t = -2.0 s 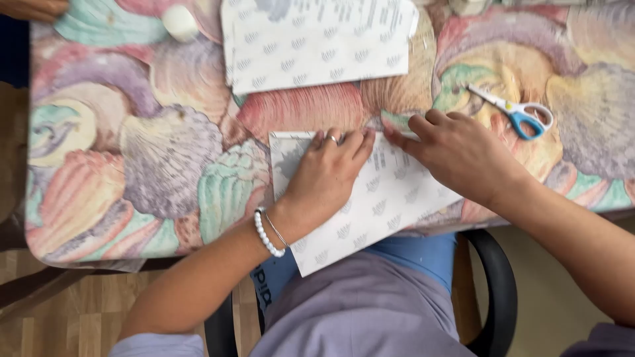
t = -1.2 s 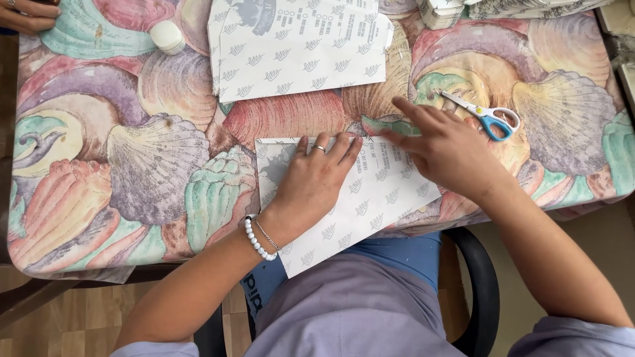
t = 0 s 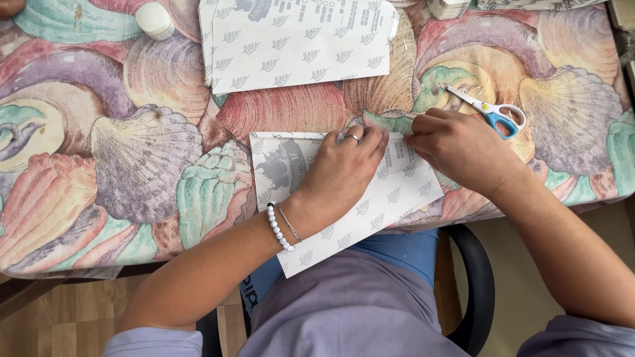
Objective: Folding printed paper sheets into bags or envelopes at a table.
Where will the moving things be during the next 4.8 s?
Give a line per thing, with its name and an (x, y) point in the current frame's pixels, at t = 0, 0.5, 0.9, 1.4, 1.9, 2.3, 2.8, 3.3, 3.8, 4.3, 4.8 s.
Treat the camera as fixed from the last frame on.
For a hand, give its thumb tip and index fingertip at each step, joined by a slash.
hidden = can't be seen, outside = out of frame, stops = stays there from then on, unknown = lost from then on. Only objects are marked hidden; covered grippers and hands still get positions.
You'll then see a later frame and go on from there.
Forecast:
leaf-printed white paper sheet: (340, 193) (341, 196) (340, 192) (349, 196) (303, 133) (362, 206) (377, 197) (376, 193) (365, 165) (371, 164) (382, 179)
left hand: (362, 160)/(381, 138) (365, 150)/(380, 140) (385, 161)/(382, 113) (375, 154)/(377, 135) (270, 144)/(272, 120) (219, 218)/(224, 142) (285, 189)/(294, 174) (278, 179)/(291, 173) (271, 161)/(281, 153) (270, 188)/(283, 179) (287, 223)/(299, 220)
right hand: (418, 146)/(419, 147) (467, 141)/(429, 137) (481, 173)/(489, 129) (473, 155)/(515, 103) (358, 165)/(391, 74) (404, 185)/(349, 115) (407, 152)/(345, 150) (377, 164)/(353, 153) (331, 221)/(325, 184) (311, 254)/(308, 230) (317, 246)/(313, 231)

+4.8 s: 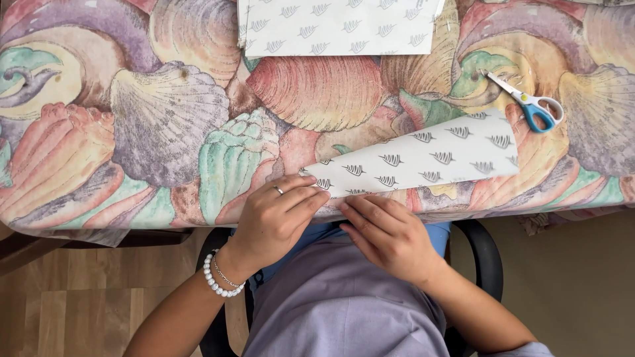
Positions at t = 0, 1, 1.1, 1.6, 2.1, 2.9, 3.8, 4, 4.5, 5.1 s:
leaf-printed white paper sheet: (422, 159) (406, 157) (406, 157) (406, 160) (406, 160) (406, 159) (406, 159) (407, 157) (405, 158) (400, 157)
left hand: (318, 197)/(329, 195) (317, 196)/(327, 198) (317, 196)/(329, 198) (320, 200)/(323, 202) (315, 196)/(330, 187) (328, 202)/(340, 196) (335, 198)/(333, 203) (333, 199)/(334, 199) (338, 201)/(334, 204) (338, 203)/(346, 198)
right hand: (345, 224)/(342, 208) (379, 192)/(378, 188) (380, 192)/(378, 191) (409, 187)/(406, 188) (423, 183)/(415, 186) (462, 181)/(438, 180) (425, 190)/(413, 150) (358, 193)/(352, 150) (455, 143)/(460, 112) (445, 178)/(441, 178)

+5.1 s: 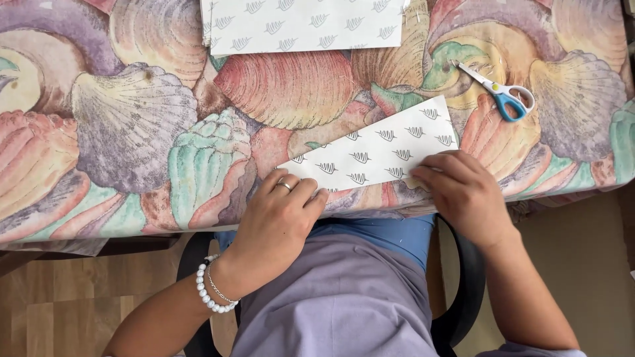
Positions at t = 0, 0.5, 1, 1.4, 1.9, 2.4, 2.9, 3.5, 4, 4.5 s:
leaf-printed white paper sheet: (375, 152) (380, 152) (384, 151) (386, 153) (378, 152) (380, 152) (387, 151) (396, 153) (468, 17) outside
left hand: (314, 201)/(323, 195) (309, 197)/(318, 196) (313, 197)/(321, 182) (295, 201)/(339, 169) (312, 197)/(342, 185) (313, 201)/(336, 167) (362, 132)/(366, 126) (380, 149)/(386, 123) outside/(455, 1) outside
right hand: (421, 171)/(417, 171) (432, 171)/(428, 172) (324, 181)/(327, 146) (467, 98)/(450, 104) (430, 171)/(419, 170) (357, 160)/(351, 129) (495, 104)/(500, 154) (495, 141)/(495, 119) (478, 15)/outside unknown

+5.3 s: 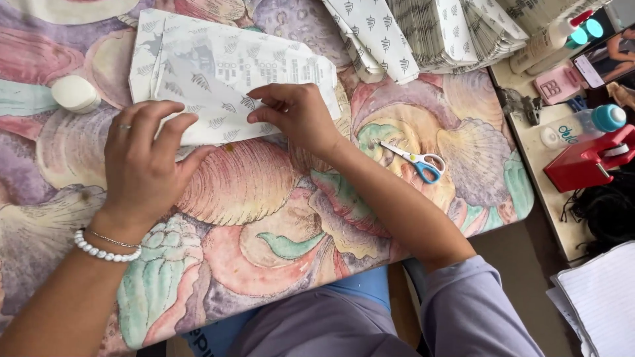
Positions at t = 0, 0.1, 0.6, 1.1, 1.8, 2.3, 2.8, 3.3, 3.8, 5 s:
bunch of printed white paper sheets: (238, 77) (238, 77) (234, 79) (232, 78) (234, 73) (240, 74) (239, 73) (242, 73) (235, 72) (274, 128)
left hand: (210, 145)/(191, 120) (205, 142)/(201, 126) (195, 135)/(206, 131) (196, 134)/(176, 116) (213, 155)/(210, 131) (212, 154)/(206, 122) (206, 139)/(193, 125) (212, 141)/(205, 131) (194, 126)/(197, 129) (173, 129)/(197, 134)
right hand: (249, 119)/(248, 97) (254, 109)/(250, 89) (254, 123)/(235, 118) (239, 132)/(242, 127) (244, 111)/(249, 106) (250, 111)/(255, 104) (248, 119)/(251, 115) (249, 119)/(253, 115) (242, 127)/(245, 120) (309, 172)/(303, 158)

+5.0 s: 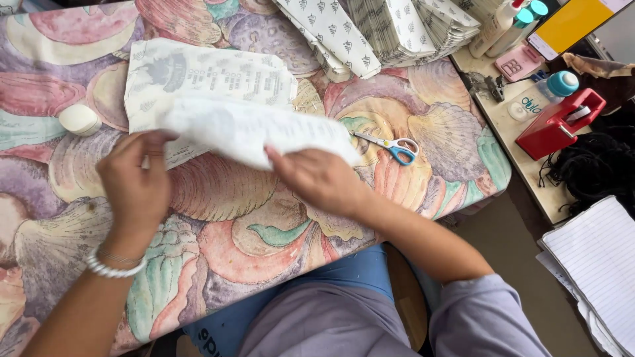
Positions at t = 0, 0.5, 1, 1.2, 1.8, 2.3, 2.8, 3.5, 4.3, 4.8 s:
bunch of printed white paper sheets: (256, 131) (280, 204) (256, 192) (259, 204) (287, 207) (286, 204) (283, 202) (281, 193) (277, 194) (285, 204)
left hand: (161, 133)/(184, 138) (219, 191)/(222, 178) (191, 204)/(187, 179) (189, 215)/(181, 185) (193, 247)/(192, 231) (196, 241)/(193, 226) (193, 241)/(195, 231) (187, 244)/(195, 232) (182, 236)/(193, 215) (188, 235)/(198, 221)
right hand: (289, 164)/(275, 146) (286, 272)/(275, 244) (341, 194)/(387, 135) (342, 194)/(370, 143) (342, 197)/(398, 148) (342, 196)/(394, 148) (342, 200)/(388, 151) (352, 195)/(382, 152) (350, 195)/(372, 154) (347, 196)/(385, 151)

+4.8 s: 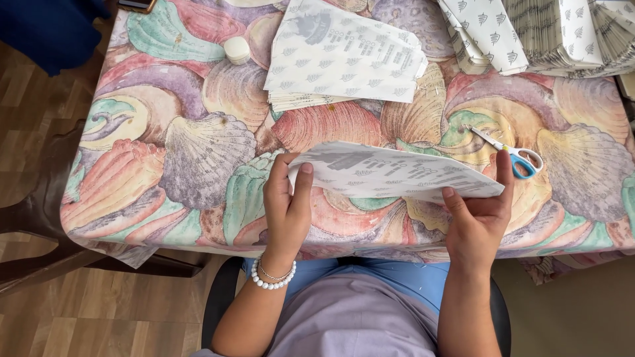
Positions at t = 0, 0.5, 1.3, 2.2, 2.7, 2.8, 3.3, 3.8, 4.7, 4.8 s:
bunch of printed white paper sheets: (389, 172) (390, 167) (387, 164) (381, 207) stops
left hand: (302, 165)/(312, 157) (302, 177)/(309, 173) (307, 170)/(307, 166) (312, 170)/(295, 140) (324, 149)/(329, 148) (323, 149)/(327, 150) (319, 148)/(326, 147) (315, 145)/(318, 153) (327, 153)/(329, 157) (326, 150)/(329, 154)
right hand: (447, 189)/(510, 153) (445, 188)/(501, 151) (462, 176)/(525, 140) (378, 147)/(376, 145) (371, 150)/(370, 148) (370, 152)/(370, 149) (373, 155)/(371, 156) (379, 158)/(374, 157) (372, 161)/(353, 157) (373, 161)/(353, 158)

